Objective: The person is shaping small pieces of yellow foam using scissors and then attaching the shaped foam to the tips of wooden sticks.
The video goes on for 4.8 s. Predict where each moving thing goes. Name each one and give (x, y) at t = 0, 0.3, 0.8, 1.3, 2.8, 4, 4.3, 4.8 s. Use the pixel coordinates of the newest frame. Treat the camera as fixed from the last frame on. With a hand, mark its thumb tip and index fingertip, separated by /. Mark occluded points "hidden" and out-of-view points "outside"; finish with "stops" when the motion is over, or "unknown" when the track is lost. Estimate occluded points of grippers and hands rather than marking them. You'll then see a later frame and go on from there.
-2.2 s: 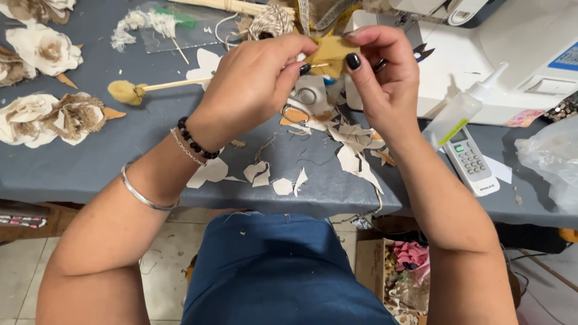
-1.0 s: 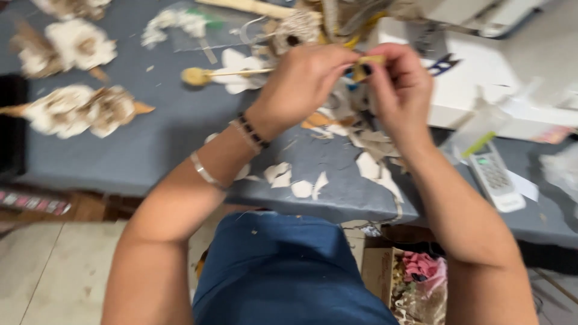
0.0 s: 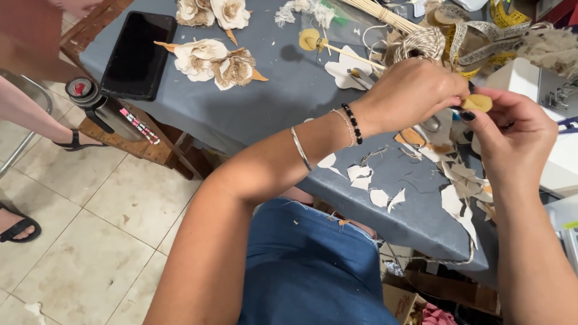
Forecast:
wooden stick with yellow foam tip: (387, 70) (393, 82) (388, 83) (383, 82) (387, 177) (443, 205) (455, 199) (465, 192)
yellow foam piece: (477, 103) (485, 104) (490, 105) (480, 109) (474, 247) (522, 281) (530, 289) (559, 268)
left hand: (460, 103)/(459, 100) (464, 106)/(472, 98) (462, 99)/(478, 96) (469, 121)/(477, 92) (455, 231)/(463, 225) (491, 257)/(487, 267) (495, 259)/(518, 272) (531, 244)/(529, 253)
right hand: (464, 109)/(481, 91) (479, 104)/(485, 98) (489, 104)/(491, 97) (480, 109)/(486, 104) outside (549, 301)/(534, 307) (555, 275)/(534, 261) (507, 286)/(503, 281)

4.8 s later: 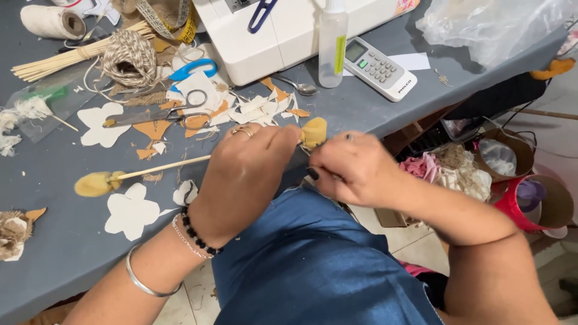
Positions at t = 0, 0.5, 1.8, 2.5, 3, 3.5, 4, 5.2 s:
wooden stick with yellow foam tip: (202, 159) (203, 151) (193, 146) (181, 142) (191, 136) (181, 138) (194, 142) (162, 133)
yellow foam piece: (313, 133) (317, 135) (302, 128) (295, 120) (299, 117) (299, 109) (300, 117) (237, 69)
left hand: (286, 137)/(289, 145) (277, 134)/(291, 142) (289, 140)/(280, 135) (282, 123)/(278, 131) (278, 120)/(278, 123) (274, 122)/(274, 123) (285, 126)/(286, 118) (216, 92)/(234, 85)
right hand: (318, 168)/(317, 166) (307, 117)/(305, 123) (305, 118)/(301, 119) (299, 130)/(316, 133) (294, 115)/(290, 124) (294, 123)/(293, 117) (289, 119)/(292, 112) (260, 91)/(265, 93)

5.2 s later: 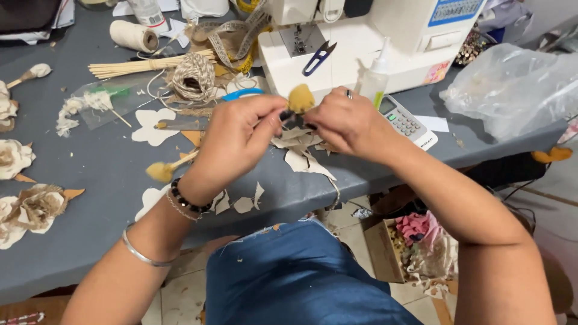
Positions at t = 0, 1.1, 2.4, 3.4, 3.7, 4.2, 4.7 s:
wooden stick with yellow foam tip: (226, 138) (198, 130) (191, 128) (206, 145) (215, 140) (187, 143) (209, 151)
yellow foam piece: (301, 98) hidden (305, 126) (306, 131) (293, 94) (282, 105) (310, 147)
left hand: (280, 113)/(294, 111) (273, 131)/(273, 139) (265, 136)/(277, 134) (284, 130)/(276, 142) (272, 107)/(282, 115) (256, 123)/(254, 132) (291, 151)/(285, 157)
right hand: (311, 120)/(314, 122) (307, 108)/(302, 111) (299, 97)/(296, 100) (291, 108)/(298, 108) (302, 124)/(304, 120) (288, 113)/(290, 114) (309, 121)/(294, 114)

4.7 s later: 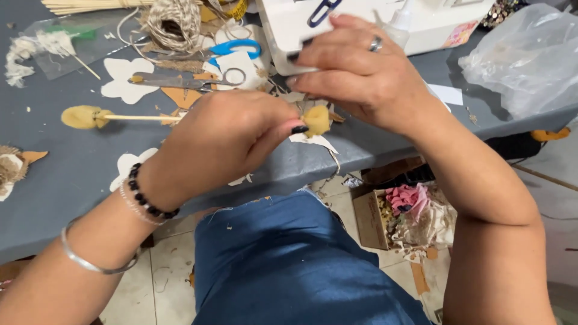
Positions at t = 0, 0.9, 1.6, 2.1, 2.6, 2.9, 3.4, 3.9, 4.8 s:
wooden stick with yellow foam tip: (193, 120) (120, 139) (127, 107) (142, 108) (132, 89) (154, 70) (158, 87) (161, 70) (151, 69)
yellow foam piece: (315, 120) (255, 113) (271, 125) (277, 128) (251, 54) (255, 41) (252, 54) (258, 44) (240, 23)
large metal scissors: (197, 82) (197, 75) (346, 121) (316, 127) (282, 96) stops
left hand: (293, 124)/(285, 130) (230, 122)/(200, 139) (230, 114)/(227, 134) (244, 117)/(237, 132) (237, 65)/(216, 84) (234, 49)/(241, 51) (222, 62)/(229, 68) (217, 61)/(224, 59) (208, 40)/(215, 53)
right hand: (317, 89)/(298, 78) (232, 68)/(229, 62) (372, 152)/(358, 153) (344, 154)/(346, 153) (282, 76)/(261, 31) (251, 57)/(240, 27) (243, 70)/(233, 39) (258, 53)/(246, 36) (280, 12)/outside

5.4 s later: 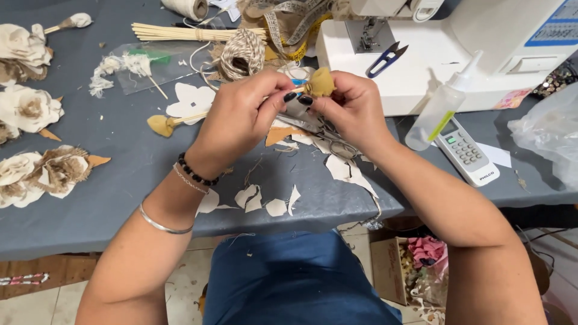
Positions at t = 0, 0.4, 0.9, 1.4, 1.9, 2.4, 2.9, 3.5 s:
wooden stick with yellow foam tip: (237, 106) (233, 111) (220, 104) (138, 174) (18, 276) (172, 209) (204, 186) (205, 182)
yellow foam piece: (321, 83) (322, 112) (320, 104) (251, 156) (157, 229) (271, 201) (283, 190) (278, 187)
left hand: (281, 94)/(288, 91) (285, 111)/(294, 114) (279, 98)/(279, 110) unknown
right hand: (307, 100)/(308, 95) (330, 83)/(322, 83) (313, 102)/(304, 97) (302, 134)/(293, 124) (238, 202)/(240, 196) (318, 138)/(329, 132) (457, 208)/(461, 210) (465, 222)/(465, 233)

